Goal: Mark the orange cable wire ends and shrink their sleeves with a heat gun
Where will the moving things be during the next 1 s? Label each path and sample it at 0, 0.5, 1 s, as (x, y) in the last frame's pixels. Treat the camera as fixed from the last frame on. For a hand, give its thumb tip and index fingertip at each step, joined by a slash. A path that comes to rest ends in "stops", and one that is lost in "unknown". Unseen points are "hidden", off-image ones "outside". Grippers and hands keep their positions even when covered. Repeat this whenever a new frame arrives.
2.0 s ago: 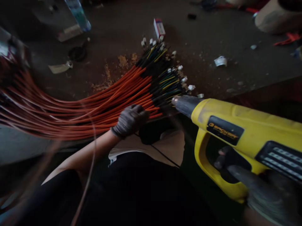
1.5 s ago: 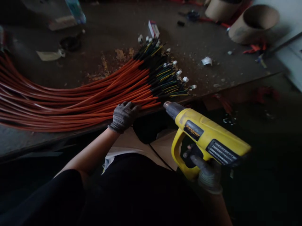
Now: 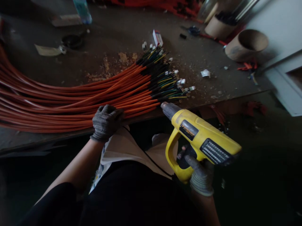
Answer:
yellow heat gun: (199, 135) (206, 130) (215, 118)
right hand: (185, 154)/(187, 149) (192, 152)/(196, 146) (212, 148)/(207, 133)

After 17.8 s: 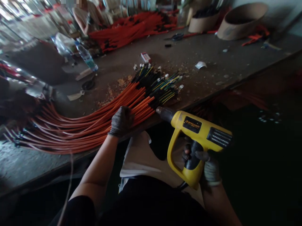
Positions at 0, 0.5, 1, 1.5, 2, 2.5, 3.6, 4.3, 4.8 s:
yellow heat gun: (202, 132) (205, 134) (202, 131) (203, 132) (197, 123) (208, 119) (229, 136) (211, 120) (181, 92)
bunch of orange cables: (130, 110) (132, 115) (128, 116) (129, 116) (129, 115) (130, 113) (120, 114) (118, 120) (115, 119)
left hand: (131, 116)/(128, 112) (131, 116)/(127, 115) (130, 115)/(127, 116) (131, 117)/(127, 117) (131, 115)/(129, 115) (132, 116)/(133, 112) (137, 120)/(135, 113) (139, 123)/(143, 116) (142, 126)/(144, 117)
right hand: (196, 154)/(188, 142) (196, 154)/(190, 144) (194, 153)/(190, 144) (194, 155)/(190, 143) (189, 147)/(188, 135) (199, 142)/(196, 131) (219, 157)/(204, 143) (202, 145)/(194, 134) (196, 117)/(182, 109)

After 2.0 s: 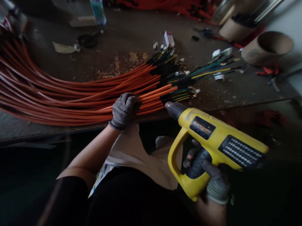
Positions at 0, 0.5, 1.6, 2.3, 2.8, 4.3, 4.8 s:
yellow heat gun: (216, 137) (229, 137) (230, 155) (233, 139) (229, 100) (216, 61) (205, 58)
bunch of orange cables: (139, 100) (141, 98) (126, 95) (122, 101) (119, 99) (118, 95) (114, 93)
left hand: (140, 101)/(137, 100) (140, 102)/(142, 97) (141, 107)/(141, 99) (143, 112)/(149, 106) (147, 116)/(151, 108) (145, 106)/(150, 99) (155, 113)/(158, 109)
right hand: (200, 158)/(196, 144) (212, 157)/(205, 142) (215, 170)/(202, 153) (217, 162)/(204, 145) (241, 138)/(214, 119) (246, 82)/(207, 84) (223, 70)/(197, 78)

